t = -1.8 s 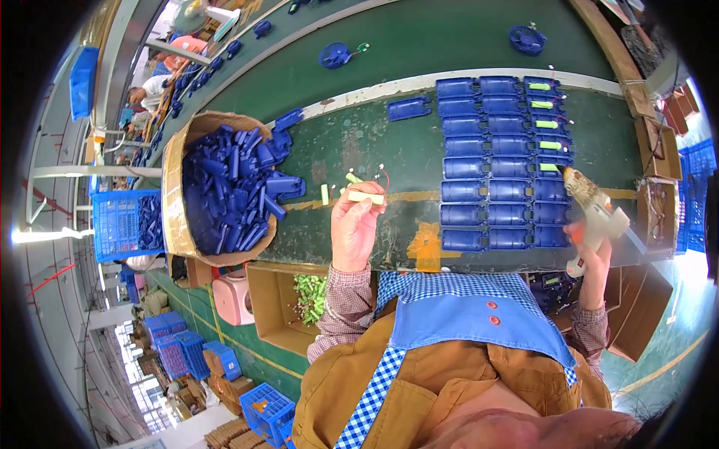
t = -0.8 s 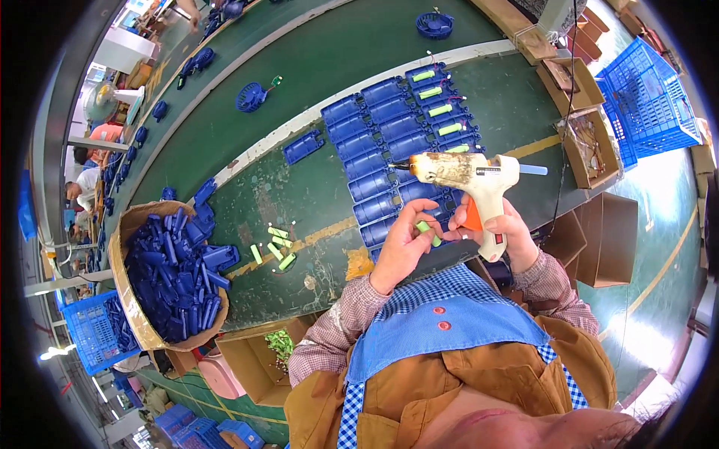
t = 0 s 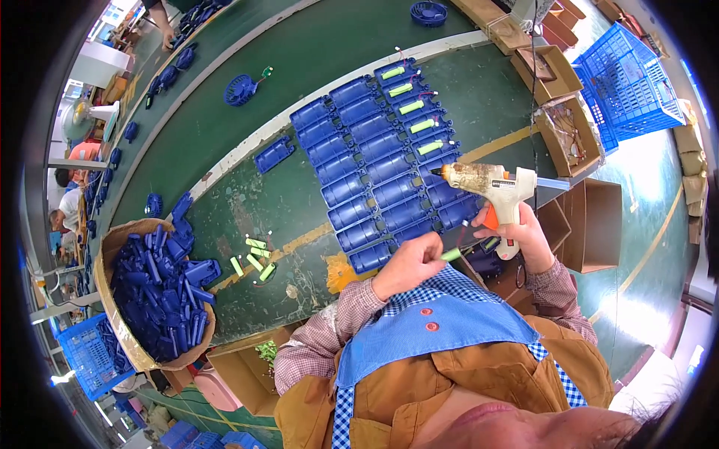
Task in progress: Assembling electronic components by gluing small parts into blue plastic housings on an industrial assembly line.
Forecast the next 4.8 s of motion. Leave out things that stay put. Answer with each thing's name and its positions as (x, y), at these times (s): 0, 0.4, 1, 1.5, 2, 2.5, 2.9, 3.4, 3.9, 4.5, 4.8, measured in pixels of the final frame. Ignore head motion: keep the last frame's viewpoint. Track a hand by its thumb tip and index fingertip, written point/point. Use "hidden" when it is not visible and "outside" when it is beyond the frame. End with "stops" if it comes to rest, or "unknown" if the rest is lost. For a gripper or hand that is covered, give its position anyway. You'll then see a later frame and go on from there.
white hot glue gun: (495, 186) (490, 189) (499, 189) (500, 190) (499, 195) (500, 190) (501, 192) (508, 195) (498, 211) (502, 211) (506, 219)
green battery with wire: (449, 256) (417, 204) (433, 170) stops
green battery with wire: (255, 263) (255, 263) (255, 263) (255, 263) (255, 263) (255, 263) (253, 255) (224, 247) (344, 202) (434, 196) (446, 190)
left hand: (443, 264)/(433, 260) (413, 213)/(411, 207) (430, 176)/(423, 171) (436, 175)/(431, 168) (433, 177)/(426, 163) (286, 227)/(283, 220) (259, 258)/(247, 255) (234, 253)/(228, 248) (341, 210)/(336, 200) (432, 203)/(425, 197) (443, 197)/(439, 191)
right hand: (499, 229)/(486, 205) (489, 230)/(480, 217) (494, 227)/(489, 210) (494, 231)/(489, 218) (490, 235)/(489, 223) (502, 230)/(491, 215) (502, 230)/(492, 211) (507, 236)/(495, 217) (497, 252)/(488, 237) (496, 251)/(493, 239) (503, 259)/(496, 246)

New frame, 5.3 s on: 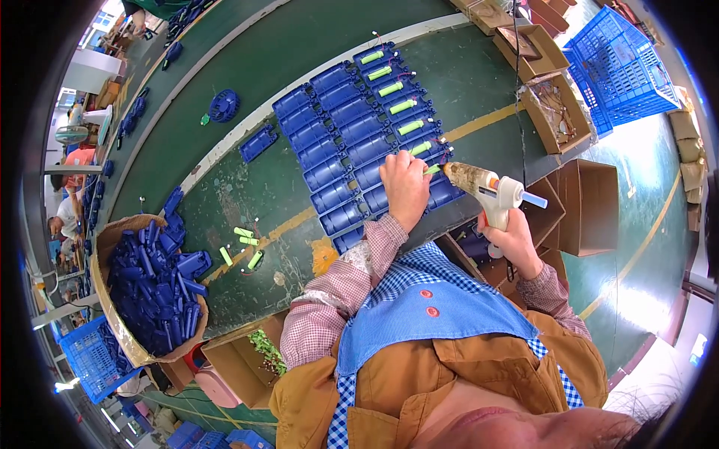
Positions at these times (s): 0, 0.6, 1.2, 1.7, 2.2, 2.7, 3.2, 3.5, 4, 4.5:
white hot glue gun: (491, 191) (493, 189) (493, 181) (493, 181) (492, 183) (493, 197) (487, 216) (496, 213) stops
green battery with wire: (244, 232) (244, 232) (250, 223) (218, 229) (215, 228) (300, 196) (412, 194) (429, 192) (441, 190) (442, 189)
left hand: (429, 178)/(425, 172) (337, 201)/(333, 192) (258, 240)/(253, 230) (221, 233)/(222, 225) (220, 232)/(216, 226) (303, 204)/(297, 195) (409, 203)/(405, 195) (426, 201)/(422, 194) (436, 197)/(435, 193) (436, 195)/(434, 191)
right hand: (487, 231)/(483, 222) (495, 229)/(484, 217) (494, 221)/(485, 202) (492, 220)/(483, 199) (492, 223)/(481, 202) (491, 240)/(481, 224) (490, 254)/(483, 242) (490, 251)/(488, 241) (497, 256)/(491, 242) (491, 254)/(490, 241)

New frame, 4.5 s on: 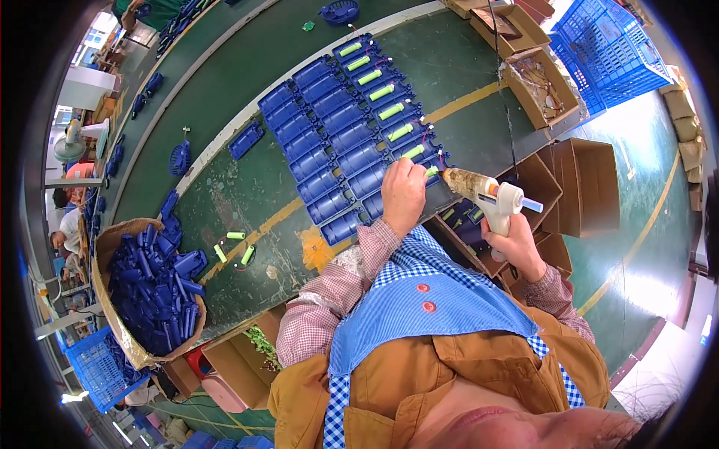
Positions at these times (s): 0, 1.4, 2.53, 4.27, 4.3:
white hot glue gun: (491, 196) (469, 159) (344, 59) (358, 58) (358, 58)
green battery with wire: (235, 235) (236, 218) (274, 91) (319, 74) (318, 74)
left hand: (424, 179)/(422, 175) (235, 209)/(236, 208) (277, 97)/(275, 95) (320, 80)/(314, 75) (319, 80)/(314, 75)
right hand: (486, 234)/(484, 222) (472, 204)/(458, 188) (356, 88)/(347, 82) (367, 92)/(365, 83) (367, 92)/(365, 83)

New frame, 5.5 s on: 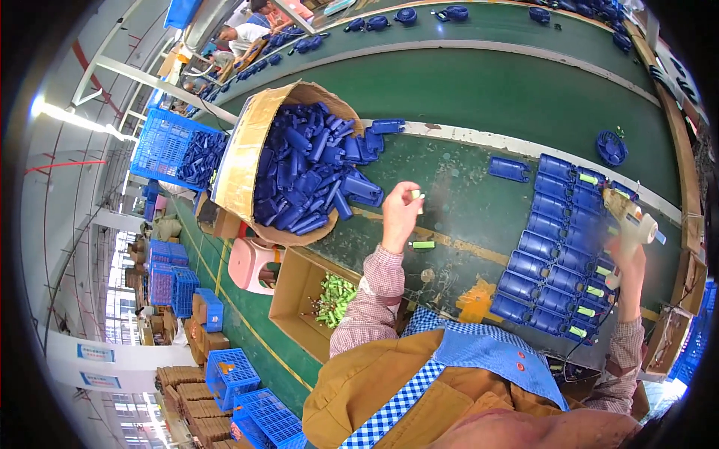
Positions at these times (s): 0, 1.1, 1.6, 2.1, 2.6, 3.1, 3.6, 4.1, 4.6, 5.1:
white hot glue gun: (629, 221) (615, 240) (624, 250) (620, 255) (624, 254) (615, 229) stops
green battery with wire: (417, 199) (564, 279) (564, 300) (564, 315) (555, 278) (561, 193) (575, 185) (583, 197) stops
left hand: (422, 200)/(418, 189) (566, 272)/(564, 264) (560, 291)/(562, 284) (557, 315)/(560, 312) (552, 282)/(552, 281) (553, 198)/(553, 193) (571, 191)/(567, 184) (577, 201)/(577, 195) (577, 199)/(579, 190) (456, 190)/(459, 181)
right hand: (617, 257)/(617, 237) (614, 282)/(603, 253) (617, 297)/(609, 264) (611, 301)/(605, 268) (612, 290)/(609, 264) (599, 263)/(599, 248) (600, 256)/(602, 246) (600, 266)/(603, 248) (599, 263)/(603, 249) (602, 261)/(605, 243)

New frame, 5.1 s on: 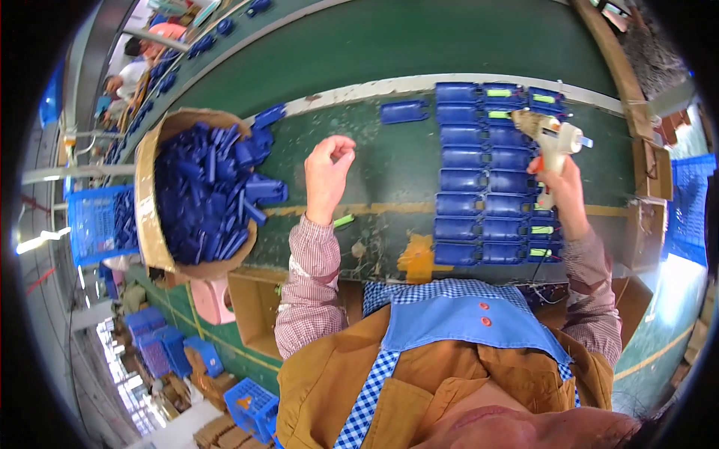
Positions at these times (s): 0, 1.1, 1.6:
white hot glue gun: (552, 137) (544, 161) (563, 167)
green battery with wire: (343, 221) (476, 187) (506, 234)
left hand: (353, 158)/(352, 147) (470, 188)/(468, 180) (496, 233)/(491, 226)
right hand: (541, 175)/(539, 156) (539, 209)/(524, 179) (560, 209)/(547, 180)

